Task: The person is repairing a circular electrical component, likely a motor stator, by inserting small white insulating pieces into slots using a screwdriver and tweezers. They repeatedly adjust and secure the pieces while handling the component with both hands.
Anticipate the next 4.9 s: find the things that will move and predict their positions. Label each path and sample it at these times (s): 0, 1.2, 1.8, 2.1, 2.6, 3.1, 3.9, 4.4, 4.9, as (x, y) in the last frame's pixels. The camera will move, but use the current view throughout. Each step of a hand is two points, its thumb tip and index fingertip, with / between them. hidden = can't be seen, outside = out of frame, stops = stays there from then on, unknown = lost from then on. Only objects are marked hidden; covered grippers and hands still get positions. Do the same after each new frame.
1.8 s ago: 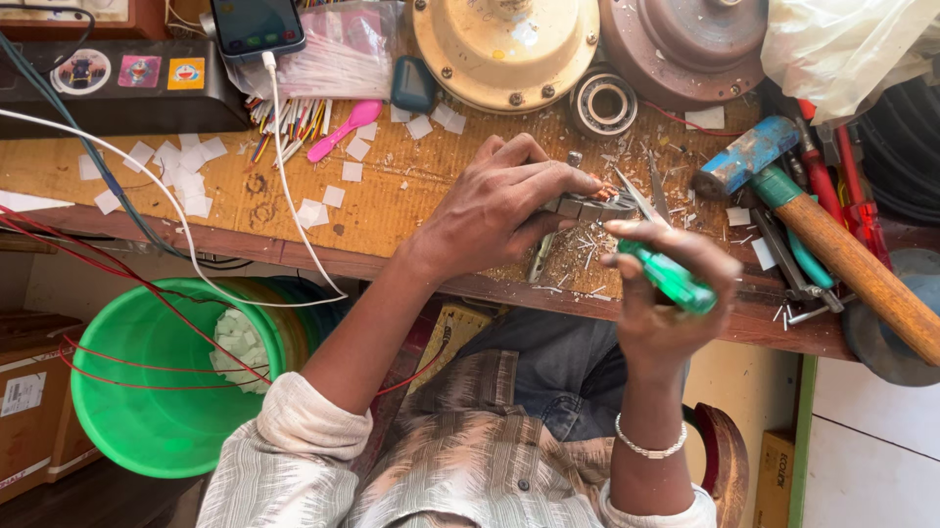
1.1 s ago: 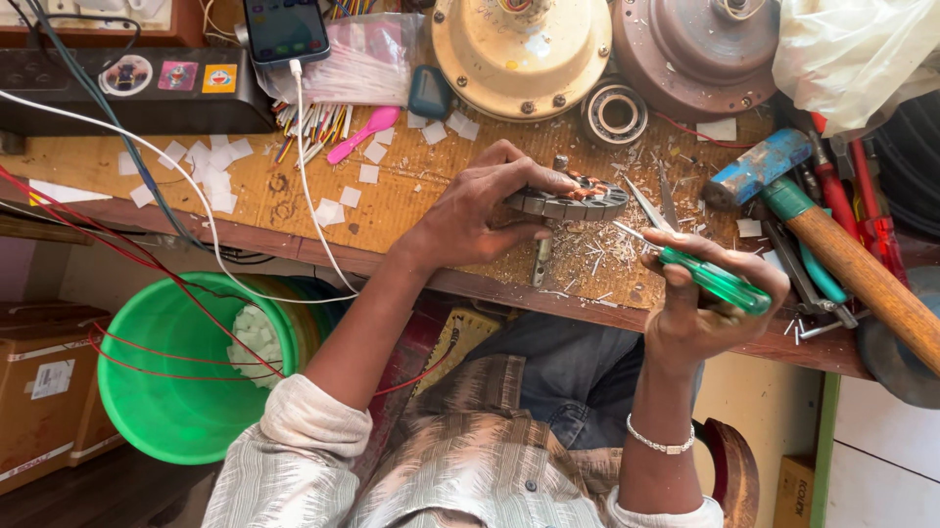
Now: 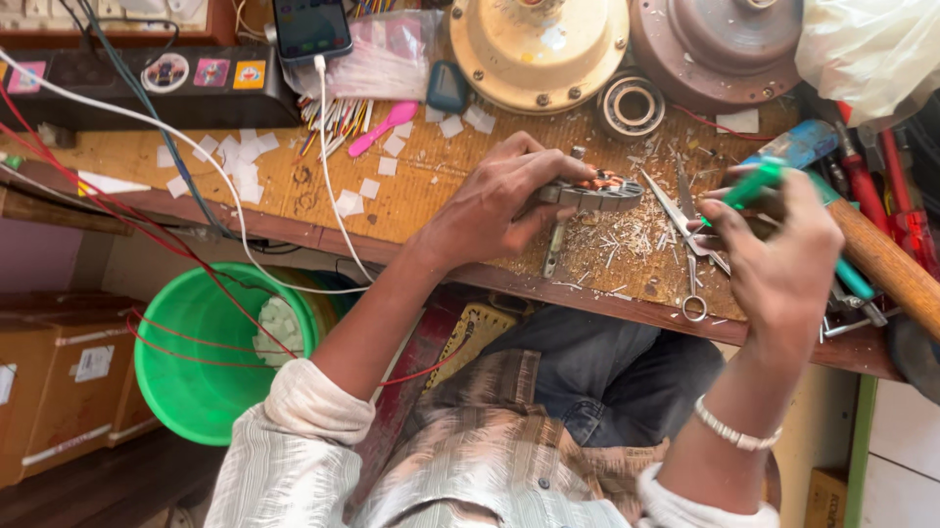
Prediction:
motor stator with copper coils and shaft: (590, 192) (593, 194) (575, 176) stops
green-handled screwdriver: (743, 194) (698, 216) stops
metal scissors: (686, 235) (686, 235) (686, 235) (686, 235) (686, 235) (696, 286) (574, 361) (558, 356) (565, 363)
small white insulating paper piece: (350, 204) (350, 204) (378, 208) (392, 210) (415, 214) (407, 239) (560, 306) (545, 298) (526, 272)
left hand: (568, 215)/(591, 171) (560, 216)/(596, 152) (464, 198)/(433, 142) (436, 218)/(390, 156) (443, 279)/(415, 220) (405, 240)/(394, 234) (552, 300)/(556, 295) (541, 291)/(543, 290) (523, 279)/(524, 267)
right hand: (705, 193)/(738, 164) (612, 223)/(597, 168) (719, 233)/(735, 216) (715, 283)/(744, 268) (703, 311)/(752, 274) (703, 347)/(743, 300) (550, 443)/(528, 390) (545, 431)/(532, 394) (553, 436)/(543, 407)

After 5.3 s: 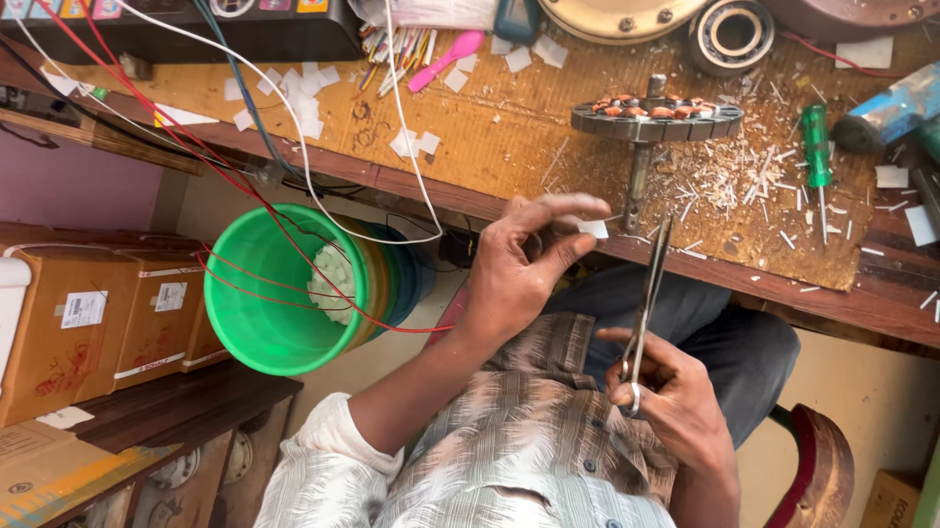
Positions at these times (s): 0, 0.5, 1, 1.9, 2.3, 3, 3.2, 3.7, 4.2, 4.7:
metal scissors: (643, 315) (616, 327) (610, 325) (615, 323) (618, 317) (806, 247) (820, 203) (802, 206) stops
small white insulating paper piece: (592, 229) (609, 260) (602, 258) (608, 258) (614, 262) (589, 269) (607, 306) (642, 298) (651, 300) (658, 298)
left hand: (589, 247)/(591, 214) (602, 256)/(603, 249) (595, 253)/(595, 252) (607, 251)/(608, 251) (612, 256)/(611, 255) (575, 260)/(577, 267) (602, 300)/(609, 282) (627, 302)/(619, 298) (637, 299)/(641, 294) (644, 298)/(650, 297)
right hand: (607, 394)/(603, 338) (590, 419)/(572, 347) (585, 413)/(572, 348) (589, 412)/(576, 346) (594, 417)/(579, 342) (769, 307)/(819, 277) (824, 280)/(872, 261) (643, 310)/(652, 278) (658, 313)/(671, 301) (665, 310)/(683, 297)

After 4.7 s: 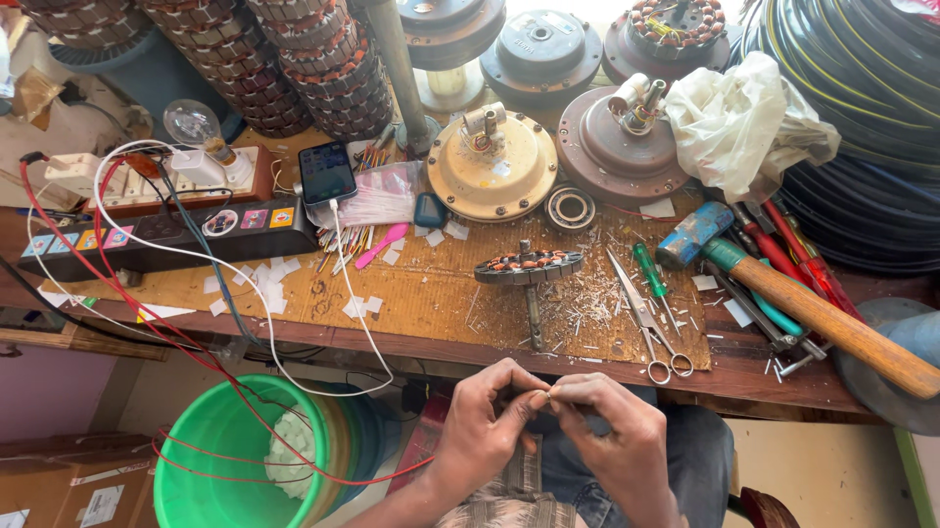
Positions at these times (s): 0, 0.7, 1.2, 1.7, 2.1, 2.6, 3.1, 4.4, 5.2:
motor stator with copper coils and shaft: (529, 268) (529, 268) (529, 268) (529, 268) (529, 268) (529, 268) (529, 268) (542, 285) (536, 288)
small white insulating paper piece: (548, 396) (554, 397) (561, 399) (543, 409) (541, 404) (535, 401) (533, 425) (564, 291) (552, 290)
left hand: (539, 398)/(544, 397) (555, 402)/(556, 390) (554, 406)/(552, 397) (537, 410)/(539, 410) (525, 403)/(524, 395) (525, 401)/(523, 387) (524, 433)/(527, 405) (529, 300)/(534, 270) (531, 303)/(535, 269)
right hand: (555, 404)/(562, 392) (568, 397)/(567, 392) (565, 401)/(572, 393) (549, 418)/(554, 406) (552, 411)/(553, 397) (540, 402)/(546, 391) (546, 424)/(545, 419) (573, 291)/(578, 285) (561, 289)/(561, 284)

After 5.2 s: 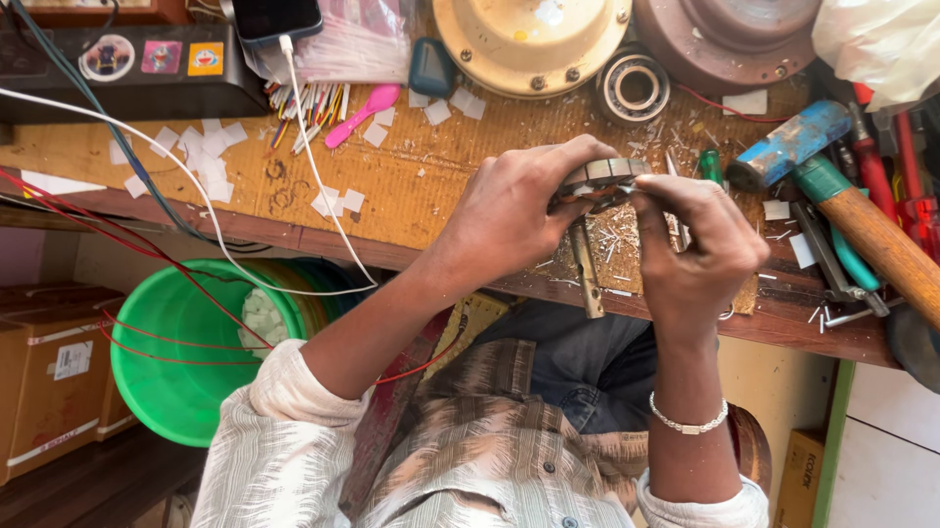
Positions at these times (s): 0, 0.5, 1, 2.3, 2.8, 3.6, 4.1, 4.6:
motor stator with copper coils and shaft: (602, 180) (603, 186) (595, 202) (612, 201) (610, 207) (567, 230) (567, 210) (577, 204)
small white insulating paper piece: (627, 188) (619, 200) (607, 213) hidden hidden hidden hidden hidden
left hand: (593, 203)/(612, 156) (590, 198)/(604, 161) (583, 223)/(602, 174) (593, 228)/(576, 201) (586, 234)/(571, 208) (562, 256)/(565, 207) (571, 248)/(570, 169) (578, 229)/(563, 175)
right hand: (640, 187)/(645, 182) (626, 201)/(636, 211) (613, 211)/(628, 206) (634, 226)/(626, 210) (613, 234)/(602, 219) (573, 256)/(592, 214) (573, 234)/(590, 189) (575, 218)/(601, 176)

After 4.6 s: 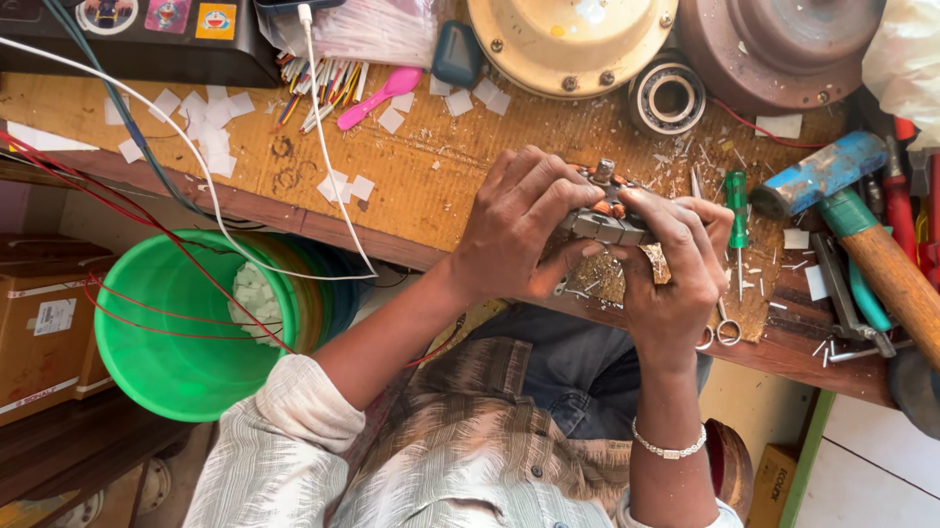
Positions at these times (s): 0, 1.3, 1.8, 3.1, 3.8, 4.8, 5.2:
motor stator with copper coils and shaft: (602, 220) (613, 203) (614, 204) (627, 216) (632, 220) (628, 196) (602, 192)
left hand: (601, 248)/(593, 191) (605, 242)/(607, 188) (607, 226)/(605, 184) (612, 240)/(624, 195) (629, 237)/(626, 201) (602, 252)/(578, 188) (634, 260)/(571, 189)
right hand: (599, 235)/(633, 195) (608, 234)/(640, 189) (617, 226)/(641, 197) (637, 248)/(660, 191) (639, 250)/(658, 200) (676, 266)/(719, 203) (729, 264)/(735, 232)

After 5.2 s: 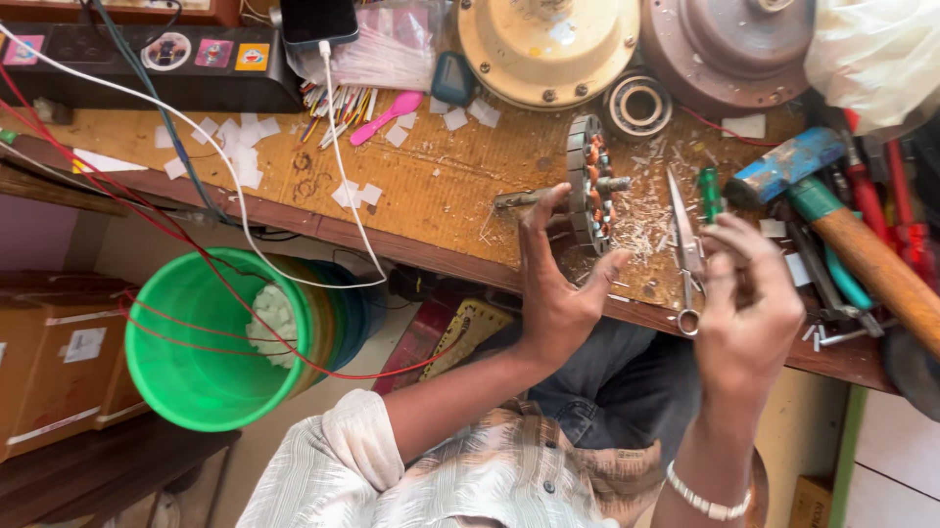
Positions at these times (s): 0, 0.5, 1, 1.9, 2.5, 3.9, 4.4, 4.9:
motor stator with copper coils and shaft: (589, 186) (592, 191) (646, 239) (616, 231) (606, 227) (626, 239) (613, 234) (620, 229)
green-handled screwdriver: (711, 197) (737, 212) (819, 273) (723, 290) (769, 242) (712, 293) (725, 260) (734, 260)
left hand: (624, 250)/(560, 184) (567, 212)/(583, 134) (629, 257)/(662, 208) (615, 260)/(634, 212) (594, 238)/(607, 195) (602, 258)/(630, 219) (609, 253)/(632, 213) (613, 248)/(636, 209)
right hand: (714, 249)/(717, 220) (722, 236)/(756, 179) (793, 288)/(812, 244) (685, 275)/(728, 228) (764, 253)/(903, 225) (666, 277)/(732, 285) (677, 259)/(745, 242) (694, 245)/(740, 235)

